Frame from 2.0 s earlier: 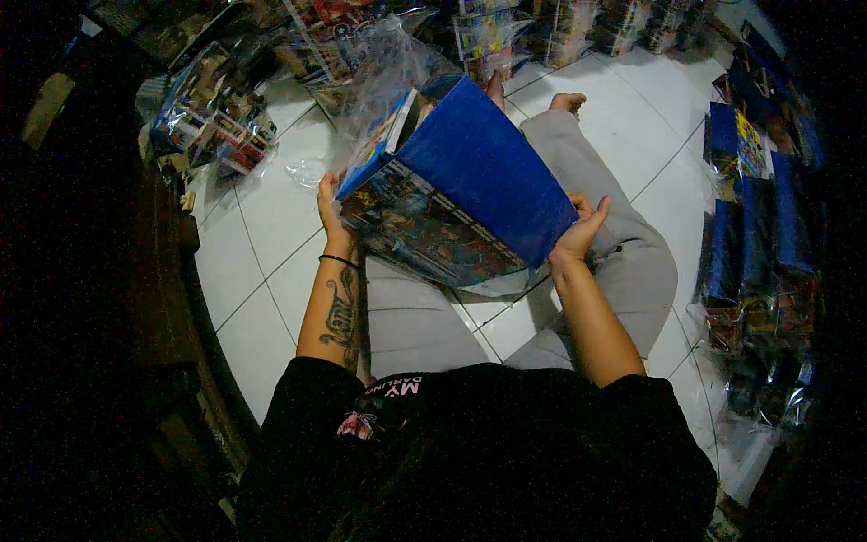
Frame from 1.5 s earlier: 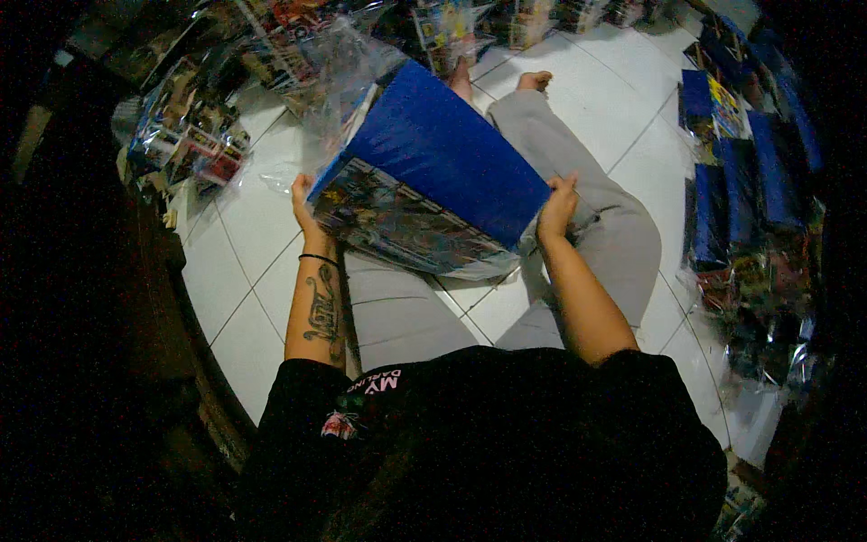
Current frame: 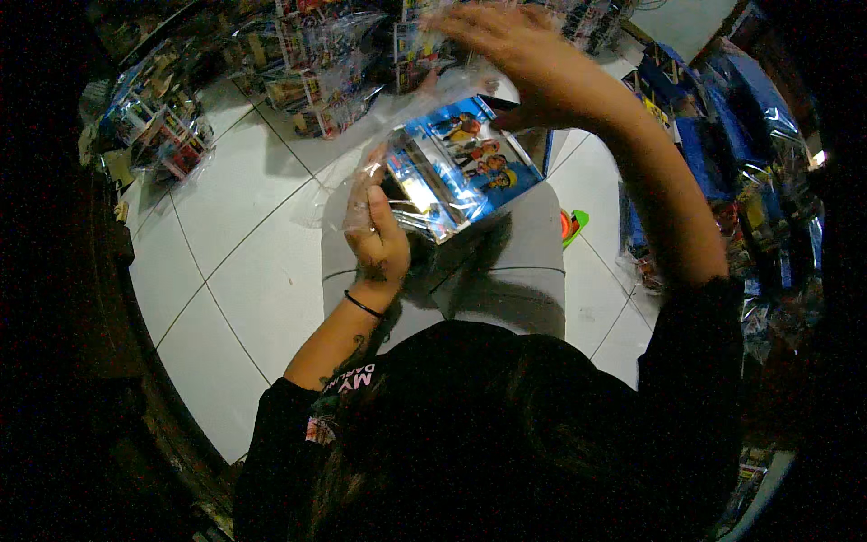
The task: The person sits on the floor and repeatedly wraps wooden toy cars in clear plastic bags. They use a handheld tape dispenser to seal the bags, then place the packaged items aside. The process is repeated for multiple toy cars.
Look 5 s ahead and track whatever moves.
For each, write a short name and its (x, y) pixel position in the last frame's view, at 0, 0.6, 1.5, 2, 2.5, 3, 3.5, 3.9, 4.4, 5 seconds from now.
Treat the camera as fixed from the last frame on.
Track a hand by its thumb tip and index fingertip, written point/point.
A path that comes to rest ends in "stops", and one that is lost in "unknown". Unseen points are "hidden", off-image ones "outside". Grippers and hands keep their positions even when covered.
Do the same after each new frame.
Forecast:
blue wooden toy truck in clear plastic bag: (454, 165) (449, 162) (457, 160) (456, 162) (444, 173) (435, 172) (451, 165) (434, 151) (446, 154) (400, 156)
green and orange tape dispenser: (573, 225) (573, 225) (573, 225) (592, 208) (435, 74) (487, 110) (571, 300) (563, 236) (581, 239) hidden
left hand: (368, 190)/(376, 158) (497, 205)/(440, 120) (499, 211)/(479, 170) (494, 220)/(481, 188) (491, 223)/(480, 194) (488, 221)/(484, 191) (485, 216)/(493, 186) (443, 242)/(468, 213) (328, 183)/(344, 172) (355, 10)/(322, 17)
right hand: (494, 70)/(461, 33) (492, 110)/(462, 99) (571, 160)/(598, 142) (605, 194)/(601, 195) (430, 53)/(427, 30) (506, 87)/(487, 60) (583, 329)/(581, 268) (577, 264)/(582, 235) (512, 235)/(553, 202) (526, 231)/(515, 223)

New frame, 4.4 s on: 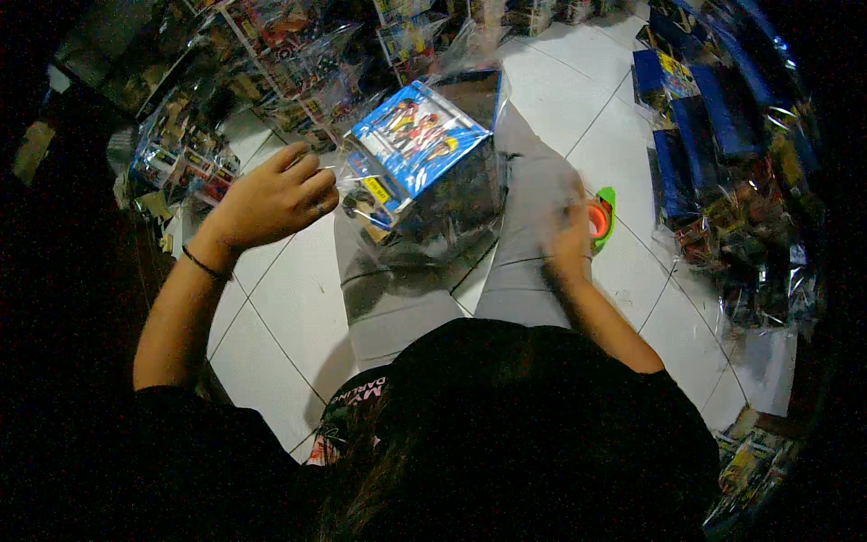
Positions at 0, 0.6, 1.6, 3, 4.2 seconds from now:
blue wooden toy truck in clear plastic bag: (423, 156) (385, 164) (452, 195) stops
green and orange tape dispenser: (599, 220) hidden hidden (564, 79) (529, 277)
left hand: (314, 204)/(327, 192) (294, 46)/(274, 59) (452, 200)/(435, 165) (453, 180)/(449, 180) (462, 171)/(458, 172)
right hand: (523, 223)/(564, 183) (542, 217)/(532, 209) (485, 192)/(477, 185) (587, 100)/(591, 63) (552, 294)/(541, 245)

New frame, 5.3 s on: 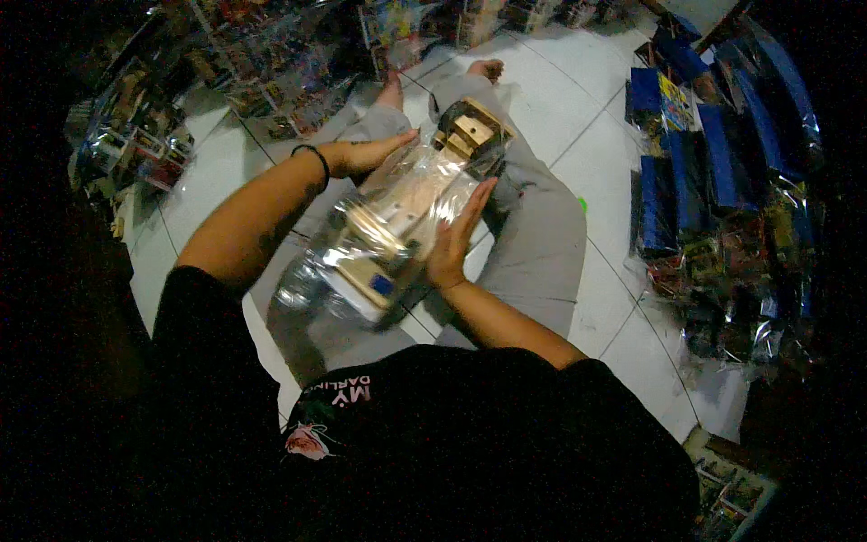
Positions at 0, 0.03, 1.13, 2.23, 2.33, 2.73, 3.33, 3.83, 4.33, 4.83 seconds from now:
blue wooden toy truck in clear plastic bag: (406, 214) (408, 212) (434, 242) (433, 240) (428, 233) (444, 259) (418, 237) (415, 245) (440, 134) (459, 152)
green and orange tape dispenser: (581, 206) (581, 206) (581, 206) (566, 212) (575, 199) (259, 278) (488, 243) (558, 231) (573, 271) (573, 271)
left hand: (414, 132)/(407, 163) (402, 126)/(401, 161) (425, 381)/(444, 281) (444, 345)/(443, 250) (447, 344)/(445, 243) (443, 345)/(435, 249) (437, 343)/(435, 258) (421, 357)/(423, 267) (470, 79)/(442, 64) (412, 156)/(401, 97)
right hand: (442, 213)/(491, 179) (451, 195)/(483, 167) (422, 108)/(411, 86) (568, 215)/(574, 221) (586, 194)/(578, 192) (342, 226)/(295, 174) (601, 228)/(562, 199) (582, 232)/(568, 217) (606, 203)/(619, 188) (548, 82)/(491, 78)

